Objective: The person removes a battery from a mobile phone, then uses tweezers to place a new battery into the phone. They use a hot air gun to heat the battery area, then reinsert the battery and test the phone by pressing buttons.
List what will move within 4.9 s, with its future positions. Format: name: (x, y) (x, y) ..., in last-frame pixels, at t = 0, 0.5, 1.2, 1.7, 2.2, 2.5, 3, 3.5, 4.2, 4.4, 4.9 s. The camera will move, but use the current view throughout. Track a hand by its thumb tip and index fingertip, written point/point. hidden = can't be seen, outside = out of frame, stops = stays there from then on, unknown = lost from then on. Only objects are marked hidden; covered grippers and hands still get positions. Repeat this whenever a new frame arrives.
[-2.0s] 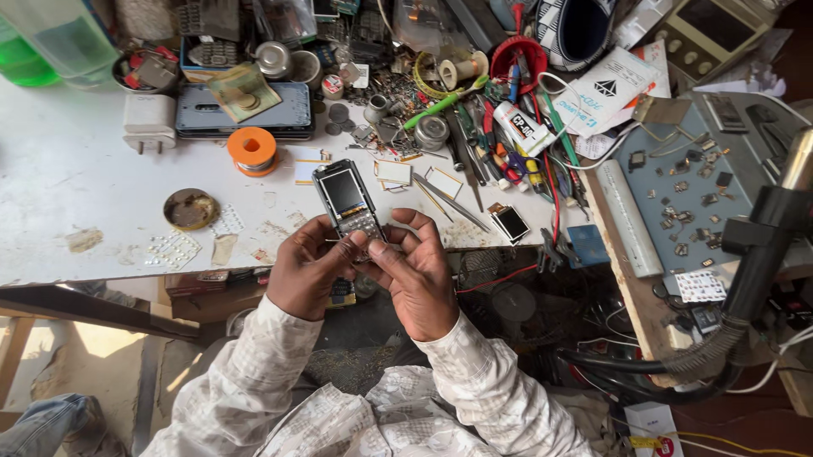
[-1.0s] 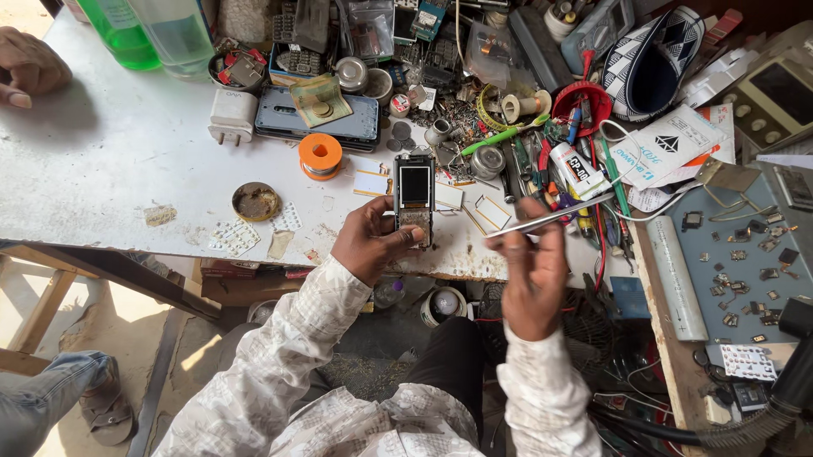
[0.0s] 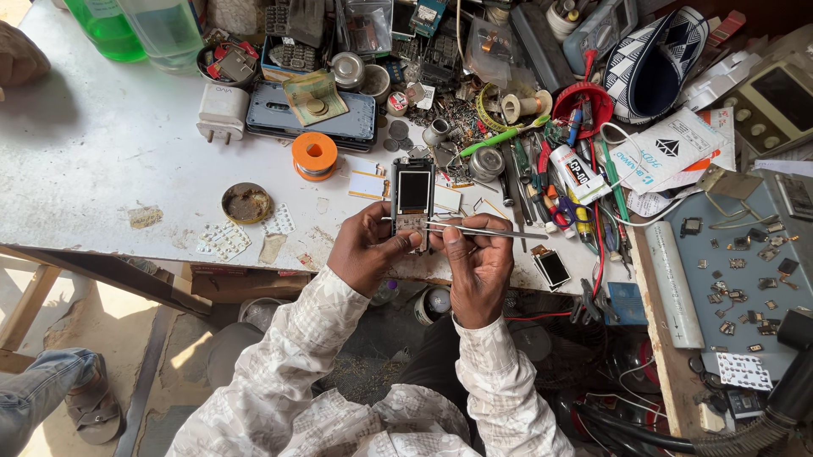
long metal tweezers: (486, 231) (485, 231) (484, 232) (483, 231) (481, 229) (481, 230) hidden hidden (475, 232) (475, 236) (537, 269)

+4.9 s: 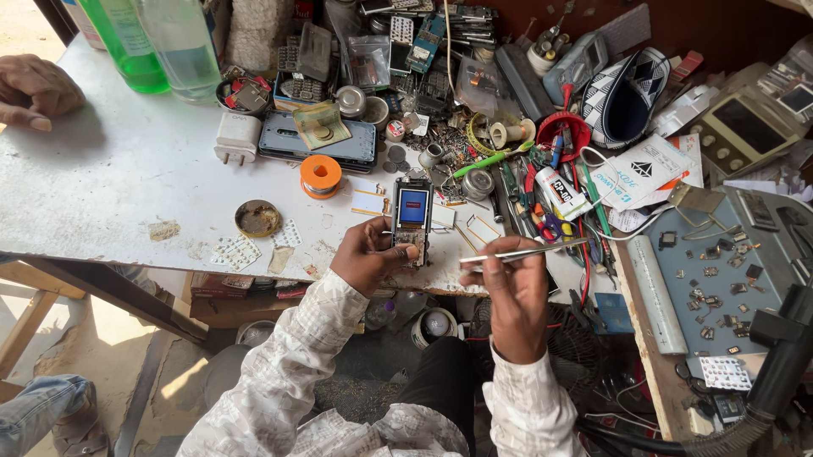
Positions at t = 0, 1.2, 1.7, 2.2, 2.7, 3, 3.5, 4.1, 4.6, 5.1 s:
long metal tweezers: (523, 251) (499, 255) (499, 255) (499, 255) (499, 255) (499, 255) (499, 255) (499, 255) hidden hidden
right hand: (494, 258)/(496, 240) (432, 235)/(452, 196) (426, 243)/(459, 199) (425, 243)/(459, 198) (433, 238)/(462, 197) (482, 237)/(488, 206) (464, 242)/(464, 237) (531, 332)/(478, 309) (498, 239)/(444, 212) (492, 238)/(437, 225)

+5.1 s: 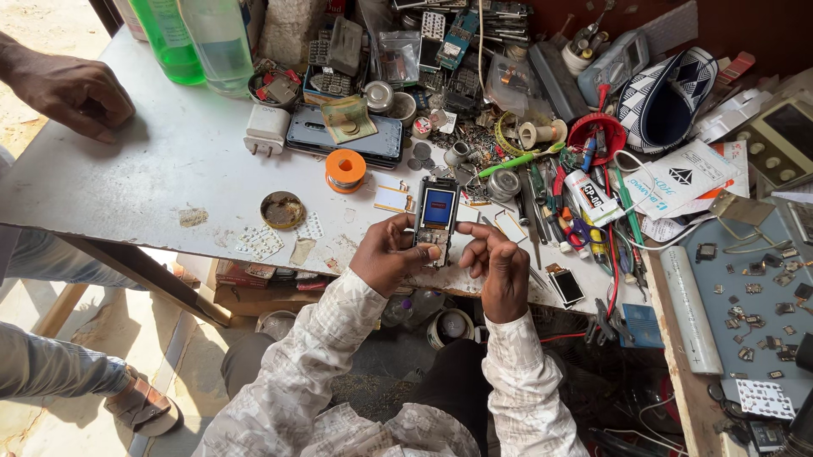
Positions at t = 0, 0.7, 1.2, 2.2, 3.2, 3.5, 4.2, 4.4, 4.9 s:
small keypad phone without its cover: (436, 220) (436, 221) (436, 222) (436, 221) (427, 220) (288, 194) (64, 181) (42, 128) hidden
left hand: (451, 244)/(449, 223) (451, 244)/(449, 223) (448, 245)/(447, 224) (447, 247)/(446, 224) (434, 238)/(426, 209) (320, 208)/(306, 181) (105, 145)/(97, 107) (103, 145)/(110, 110) (149, 236)/(166, 206)
right hand: (514, 240)/(458, 224) (517, 238)/(458, 224) (519, 237)/(459, 225) (517, 236)/(459, 225) (522, 234)/(461, 222) (519, 238)/(464, 225) (505, 235)/(460, 229) (518, 235)/(462, 222) (646, 292)/(579, 245)

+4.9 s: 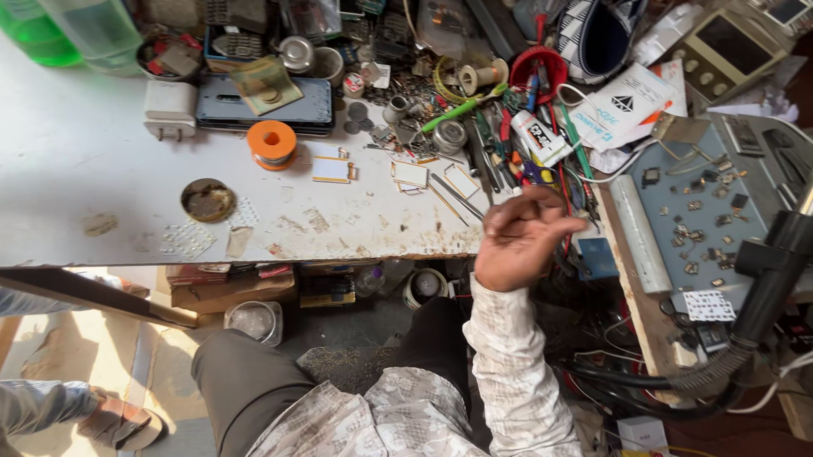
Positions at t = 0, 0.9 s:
left hand: (41, 247)/(57, 208) (336, 380)/(359, 348)
right hand: (601, 221)/(531, 183) (486, 349)/(489, 328)

